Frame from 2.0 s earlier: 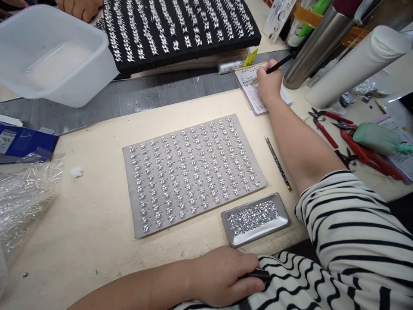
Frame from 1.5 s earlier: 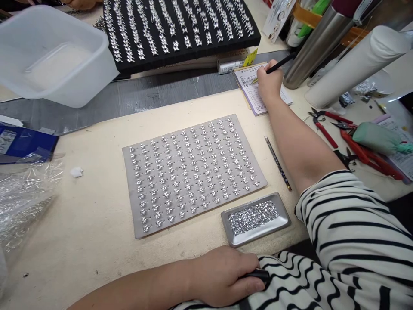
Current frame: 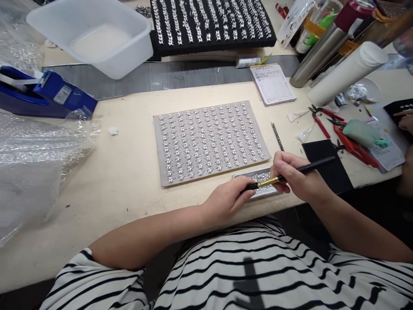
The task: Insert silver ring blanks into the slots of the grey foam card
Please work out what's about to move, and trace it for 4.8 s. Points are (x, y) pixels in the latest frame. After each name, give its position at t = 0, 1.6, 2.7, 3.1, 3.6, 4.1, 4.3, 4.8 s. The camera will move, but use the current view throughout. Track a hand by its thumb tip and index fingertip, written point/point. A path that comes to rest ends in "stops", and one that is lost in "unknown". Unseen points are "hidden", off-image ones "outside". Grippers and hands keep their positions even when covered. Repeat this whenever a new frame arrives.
black pen with gold tip: (298, 171) (294, 138) (294, 138) (294, 138) hidden hidden hidden hidden
black pen cap: (251, 187) (287, 122) stops
small strip of white tape: hidden hidden hidden hidden hidden (23, 78) (21, 72) (82, 91)
left hand: (254, 191)/(256, 187) (260, 199)/(272, 183) (220, 158)/(224, 144) (65, 116)/(19, 99) (66, 99)/(55, 103) stops
right hand: (271, 163)/(277, 178) (370, 82)/(364, 80) (316, 113)/(314, 115) (272, 112)/(271, 114) (25, 70)/(62, 77) (25, 82)/(26, 80) (12, 71)/(34, 80) (95, 96)/(97, 93)

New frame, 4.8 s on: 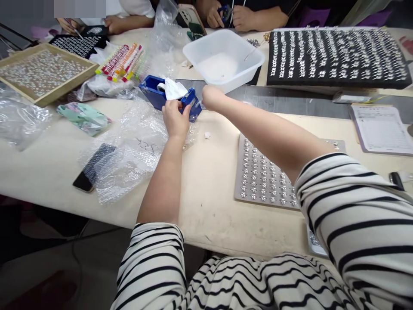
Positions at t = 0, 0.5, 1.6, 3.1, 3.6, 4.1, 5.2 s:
black pen with gold tip: hidden hidden hidden hidden (409, 206) outside (385, 167)
black pen cap: (396, 180) hidden hidden hidden (403, 178) (387, 285) (304, 235)
small strip of white tape: (199, 101) (252, 110) (348, 162) stops
left hand: (189, 106)/(184, 110) (227, 99)/(226, 109) (338, 150)/(350, 148) (409, 224)/outside (341, 252)/(360, 254) (409, 304)/(361, 283) (310, 241)/(300, 241)
right hand: (204, 106)/(205, 103) (252, 121)/(256, 127) (344, 166)/(340, 155) (377, 184)/(376, 180) (400, 198)/(401, 198) outside (354, 160)/(358, 161)

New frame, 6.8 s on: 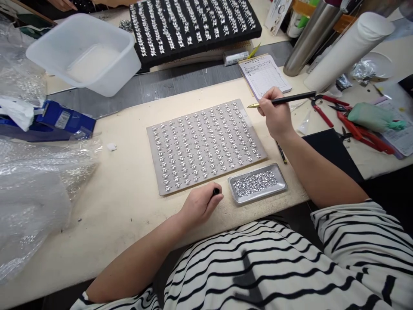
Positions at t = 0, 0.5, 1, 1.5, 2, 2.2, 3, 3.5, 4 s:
black pen with gold tip: (283, 100) (284, 190) (255, 203) (274, 157) (285, 130) (285, 130) (285, 130) (285, 130) hidden
black pen cap: (216, 192) (234, 197) (234, 208) (261, 159) (282, 121) stops
grey foam card with silver pieces: (206, 146) (206, 146) (206, 146) (206, 146) (206, 146) (206, 146) (204, 147) (202, 153) (198, 153)
left hand: (222, 194)/(221, 197) (241, 202)/(237, 199) (242, 213)/(233, 214) (230, 215)/(227, 182) unknown
right hand: (260, 100)/(261, 105) (248, 197)/(257, 196) (265, 208)/(256, 199) unknown

